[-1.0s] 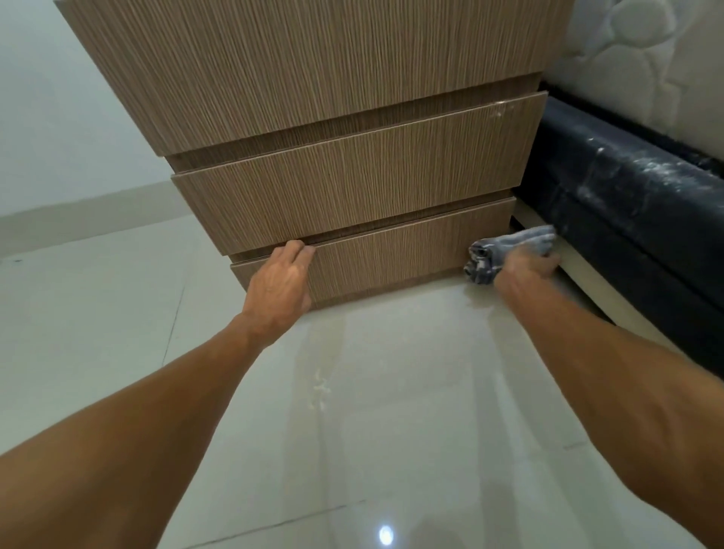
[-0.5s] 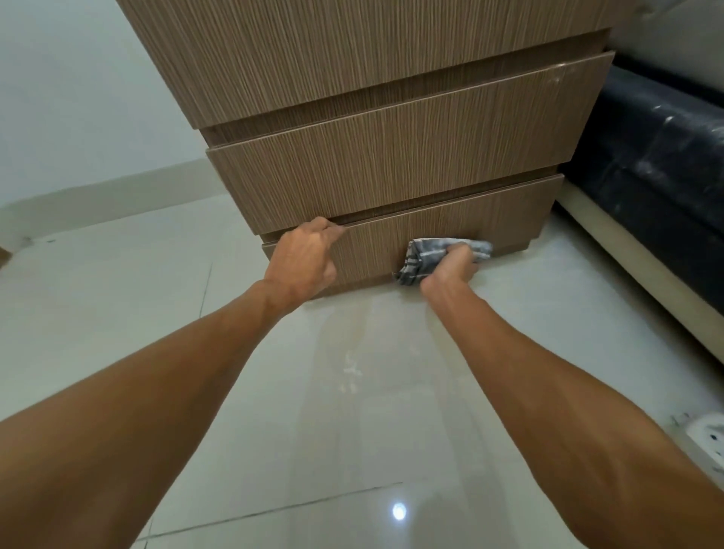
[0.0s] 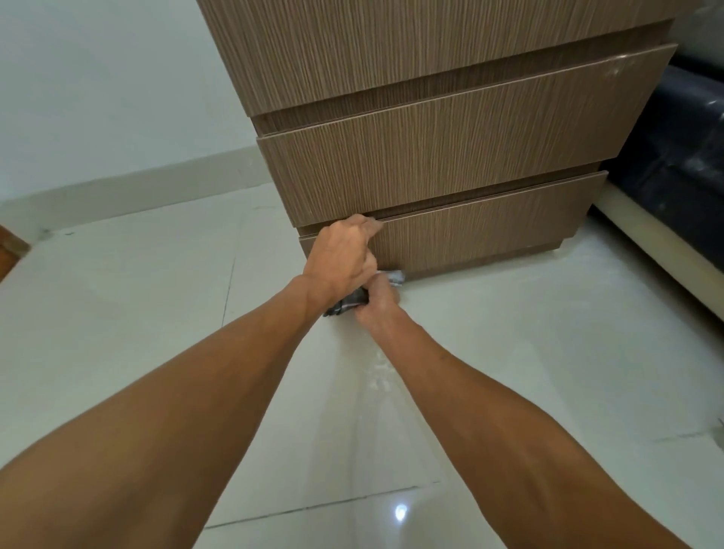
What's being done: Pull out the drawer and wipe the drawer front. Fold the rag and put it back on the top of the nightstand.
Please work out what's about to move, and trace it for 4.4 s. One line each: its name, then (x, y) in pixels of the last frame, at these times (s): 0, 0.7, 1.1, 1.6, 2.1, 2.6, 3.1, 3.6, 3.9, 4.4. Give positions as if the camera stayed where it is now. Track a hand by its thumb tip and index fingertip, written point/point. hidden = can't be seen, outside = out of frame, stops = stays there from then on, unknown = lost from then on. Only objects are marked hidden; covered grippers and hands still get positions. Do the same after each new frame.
grey plaid rag: (362, 293) (509, 250) (722, 82) (582, 90) (468, 202) (464, 298) hidden hidden outside outside
left hand: (354, 250)/(376, 222) (416, 213)/(440, 175) (427, 181)/(446, 94) (402, 175)/(421, 88) (386, 234)/(390, 190) (392, 316)/(406, 328) unknown
right hand: (356, 284)/(357, 277) (500, 219)/(503, 230) outside (572, 91)/(591, 69) (449, 196)/(450, 187) (447, 284)/(445, 280) unknown

